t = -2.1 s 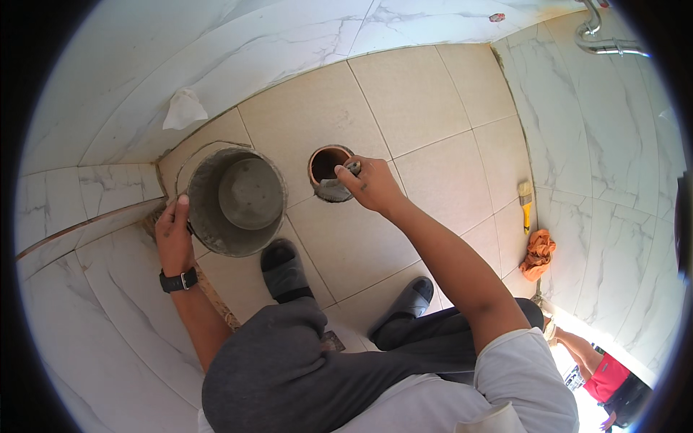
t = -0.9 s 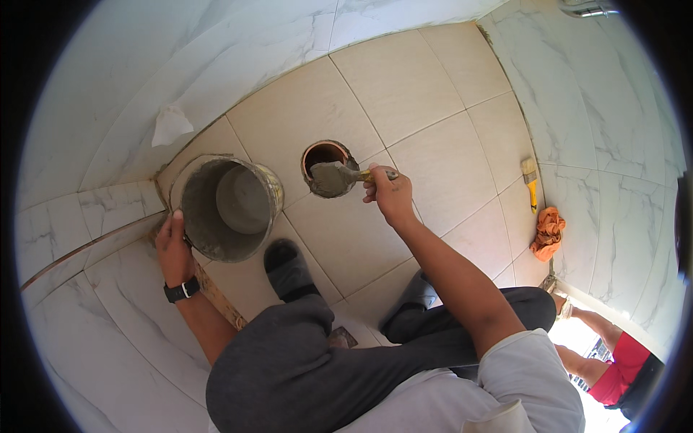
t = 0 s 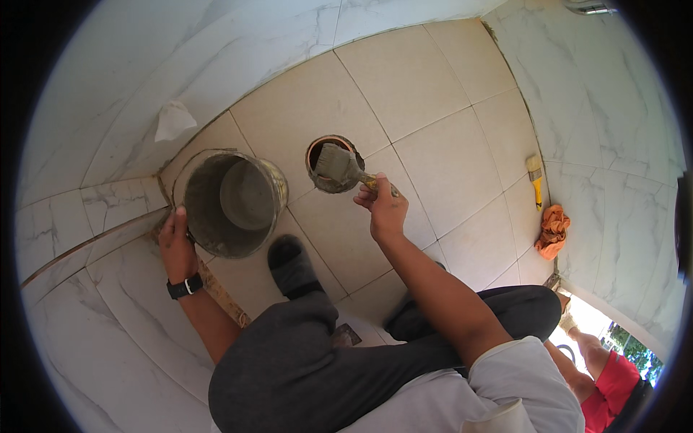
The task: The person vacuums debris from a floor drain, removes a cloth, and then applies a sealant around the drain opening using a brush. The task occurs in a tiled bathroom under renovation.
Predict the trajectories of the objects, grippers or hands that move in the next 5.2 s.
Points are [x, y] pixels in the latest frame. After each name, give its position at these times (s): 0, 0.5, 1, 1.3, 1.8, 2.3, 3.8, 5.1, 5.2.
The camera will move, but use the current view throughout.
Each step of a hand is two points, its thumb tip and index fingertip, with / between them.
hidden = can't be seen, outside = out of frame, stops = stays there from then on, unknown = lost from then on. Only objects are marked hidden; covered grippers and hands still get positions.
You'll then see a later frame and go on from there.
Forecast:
cement-coated paintbrush: [349, 171] [345, 178] [336, 181] [333, 181] [342, 180] [343, 167] [346, 165] stops
left hand: [178, 206]/[191, 209] [176, 207]/[189, 203] [178, 206]/[190, 203] [179, 207]/[191, 205] [178, 206]/[190, 204] [179, 207]/[193, 208] [174, 212]/[187, 209] [183, 205]/[181, 199] [182, 205]/[183, 197]
right hand: [381, 173]/[366, 182] [380, 177]/[368, 185] [356, 188]/[352, 188] [348, 195]/[351, 191] [360, 186]/[359, 188] [360, 145]/[361, 158] [348, 149]/[352, 150] stops

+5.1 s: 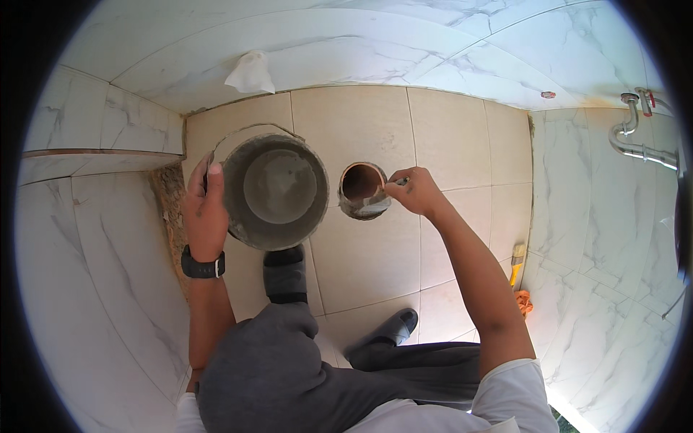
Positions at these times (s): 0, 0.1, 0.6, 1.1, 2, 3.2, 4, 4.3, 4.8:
cement-coated paintbrush: [381, 196] [382, 194] [370, 204] [383, 202] [377, 199] [403, 195] [396, 193] [416, 190] [389, 199]
left hand: [217, 162]/[209, 153] [216, 161]/[212, 152] [218, 161]/[214, 153] [218, 163]/[214, 153] [221, 166]/[218, 153] stops
right hand: [386, 185]/[389, 181] [387, 185]/[391, 179] [380, 204]/[384, 201] [393, 202]/[396, 197] [373, 186]/[380, 181] [429, 183]/[424, 191] [397, 193]/[405, 193] [440, 182]/[440, 187] [411, 188]/[410, 195]

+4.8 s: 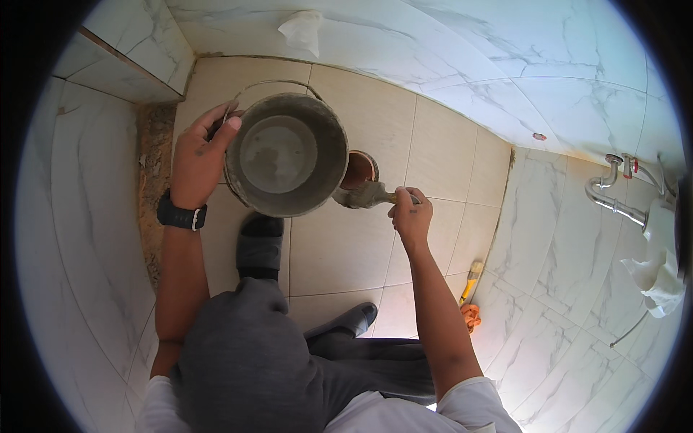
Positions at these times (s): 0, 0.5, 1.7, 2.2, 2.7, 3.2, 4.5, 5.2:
cement-coated paintbrush: [376, 196] [375, 197] [381, 193] [364, 191] [359, 188] stops
right hand: [400, 190]/[395, 196] [373, 194]/[381, 196] [377, 197]/[385, 195] [351, 219]/[354, 211] [338, 216]/[339, 206] stops

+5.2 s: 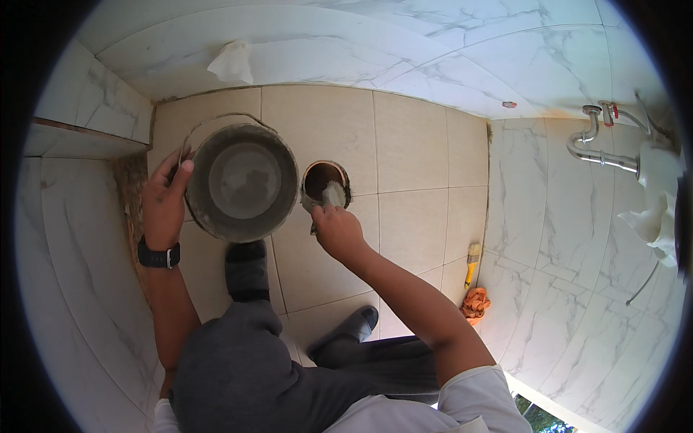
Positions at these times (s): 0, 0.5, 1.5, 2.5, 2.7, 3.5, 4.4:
gray cement bucket: [243, 182] [249, 179] [249, 180] [265, 191] [267, 190] [267, 185] [260, 184]
cement-coated paintbrush: [331, 198] [342, 183] [327, 191] [279, 193] [273, 191] [343, 186] [356, 196]
left hand: [189, 159]/[186, 148] [194, 157]/[191, 146] [196, 158]/[195, 144] [227, 167]/[223, 154] [226, 166]/[222, 155] [226, 154]/[221, 142] [215, 160]/[210, 145]
right hand: [322, 225]/[320, 217] [336, 175]/[337, 165] [314, 193]/[338, 187] [267, 198]/[278, 181] [265, 197]/[274, 180] [401, 163]/[389, 169] [356, 200]/[365, 199]

